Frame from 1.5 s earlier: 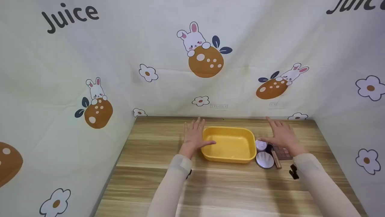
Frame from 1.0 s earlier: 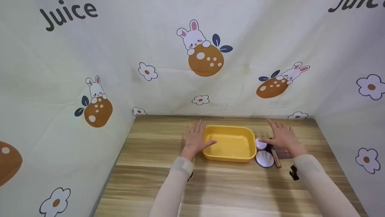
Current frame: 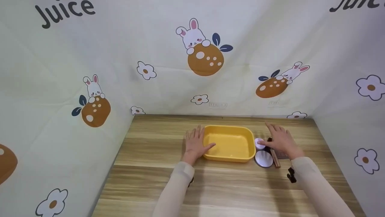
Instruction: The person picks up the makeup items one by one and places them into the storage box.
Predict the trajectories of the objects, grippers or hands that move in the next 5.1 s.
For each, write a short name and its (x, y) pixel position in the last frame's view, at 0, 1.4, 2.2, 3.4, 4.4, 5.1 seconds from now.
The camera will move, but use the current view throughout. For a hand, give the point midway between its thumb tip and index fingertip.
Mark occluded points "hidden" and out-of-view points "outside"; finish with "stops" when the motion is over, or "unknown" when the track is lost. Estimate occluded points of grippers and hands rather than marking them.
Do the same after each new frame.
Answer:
small white-lidded cosmetic jar: (259, 143) (259, 143) (259, 143) (261, 138) (261, 131) (253, 130)
right hand: (260, 134) (255, 141) (253, 143) (256, 138) (257, 133) (250, 131)

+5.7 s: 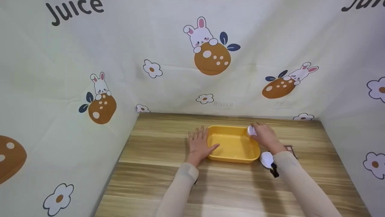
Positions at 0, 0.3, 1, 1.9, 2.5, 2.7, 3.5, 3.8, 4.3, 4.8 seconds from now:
small white-lidded cosmetic jar: (253, 131) (249, 131) (242, 131) (229, 133) (221, 135) (220, 136) (218, 138) stops
right hand: (249, 132) (245, 132) (238, 132) (225, 135) (216, 137) (216, 138) (213, 139) stops

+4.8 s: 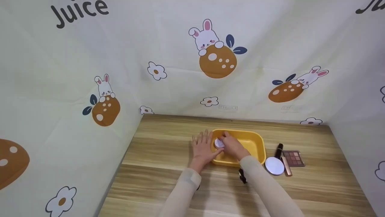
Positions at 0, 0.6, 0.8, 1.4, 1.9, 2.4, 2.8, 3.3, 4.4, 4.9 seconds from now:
right hand: (216, 144) (220, 143) (223, 143) (233, 143) (243, 144) (253, 145) (260, 148) (267, 153) (270, 164) (269, 166)

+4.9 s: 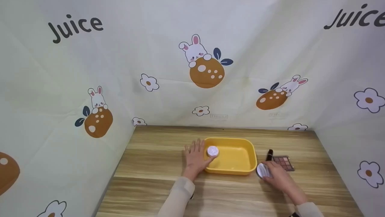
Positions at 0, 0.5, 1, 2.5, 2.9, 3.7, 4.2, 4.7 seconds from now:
round white powder compact: (265, 171) (264, 171) (264, 171) (265, 169) (267, 165) (265, 155) (260, 152) (252, 149)
right hand: (261, 171) (259, 173) (260, 174) (260, 171) (263, 165) (262, 155) (256, 152) (248, 150)

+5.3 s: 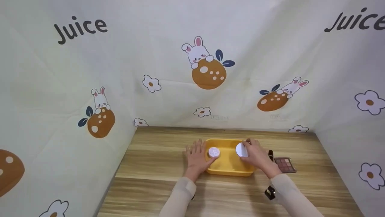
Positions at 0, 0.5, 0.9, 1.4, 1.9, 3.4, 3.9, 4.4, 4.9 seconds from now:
round white powder compact: (243, 150) (235, 150) (230, 152) (228, 154) (227, 156) stops
right hand: (239, 151) (231, 152) (226, 155) (224, 157) (224, 159) (220, 156) (222, 153) (227, 149) (234, 145)

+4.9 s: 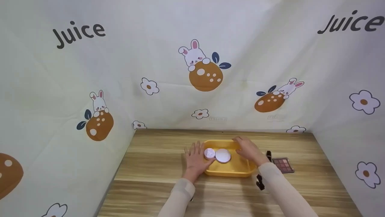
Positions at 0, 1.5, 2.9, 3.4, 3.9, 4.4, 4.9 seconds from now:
right hand: (232, 147) (259, 149) (274, 161) (275, 163) (276, 163) stops

